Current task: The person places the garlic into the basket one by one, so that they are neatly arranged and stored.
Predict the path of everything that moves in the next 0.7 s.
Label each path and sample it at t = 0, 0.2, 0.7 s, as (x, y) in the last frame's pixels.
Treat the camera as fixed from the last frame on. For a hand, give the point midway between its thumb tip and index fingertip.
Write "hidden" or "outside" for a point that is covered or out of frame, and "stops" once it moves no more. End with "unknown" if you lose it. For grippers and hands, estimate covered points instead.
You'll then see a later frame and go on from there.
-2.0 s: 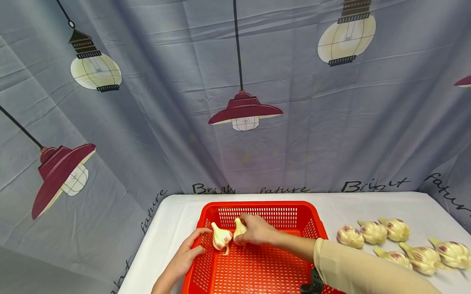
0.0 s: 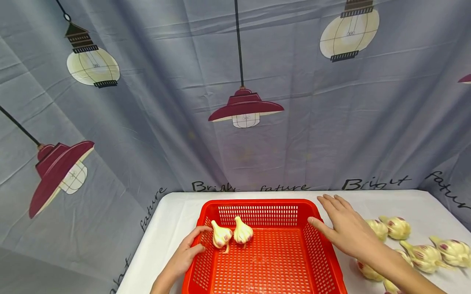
right hand: (319, 208) (333, 212) (364, 223)

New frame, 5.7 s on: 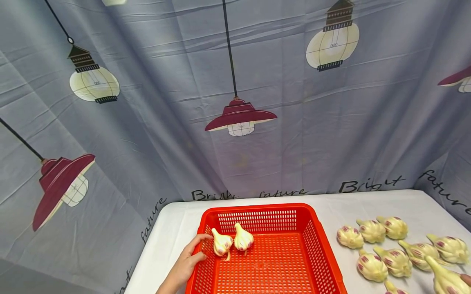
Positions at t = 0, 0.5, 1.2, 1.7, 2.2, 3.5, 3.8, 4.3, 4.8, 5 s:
white garlic bulb with purple streaks: hidden hidden (388, 246) (360, 235) (336, 231) (280, 226) (274, 226) (265, 225) (263, 228) (261, 232)

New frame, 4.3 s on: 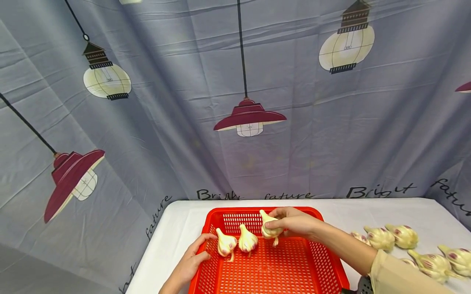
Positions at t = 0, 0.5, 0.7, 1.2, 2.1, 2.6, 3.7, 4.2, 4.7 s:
white garlic bulb with purple streaks: (271, 227) (268, 231) (266, 234) (264, 237) stops
right hand: (272, 223) (269, 229) (267, 233) (265, 238) (264, 239) (265, 240) (274, 234) (282, 226) (297, 219)

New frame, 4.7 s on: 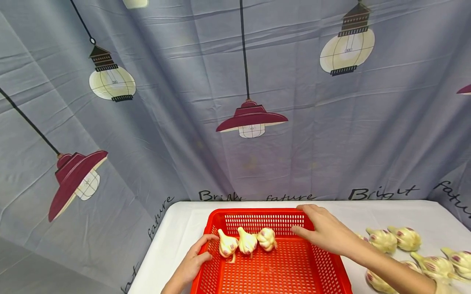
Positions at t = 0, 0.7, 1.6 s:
right hand: (299, 219) (327, 216) (369, 227)

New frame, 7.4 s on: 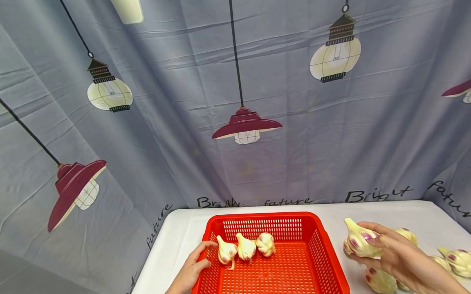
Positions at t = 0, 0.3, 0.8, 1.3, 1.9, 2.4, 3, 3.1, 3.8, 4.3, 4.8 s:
white garlic bulb with purple streaks: (363, 241) (353, 237) (337, 233) (325, 233) (307, 234) (297, 244) (291, 247) (290, 247) (285, 245) (282, 248) (280, 249)
right hand: (371, 231) (362, 227) (345, 224) (329, 224) (309, 229) (299, 240) (292, 243) (291, 244) (288, 245) (285, 248) (282, 248)

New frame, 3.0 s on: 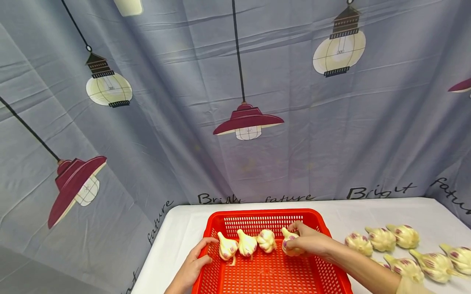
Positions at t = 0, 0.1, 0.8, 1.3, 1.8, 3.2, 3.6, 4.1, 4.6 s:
white garlic bulb with purple streaks: (292, 244) (291, 244) (286, 242) (283, 244) stops
right hand: (293, 240) (292, 241) (289, 242) (286, 244) (283, 245) (286, 233) (295, 233) (319, 228) (350, 226)

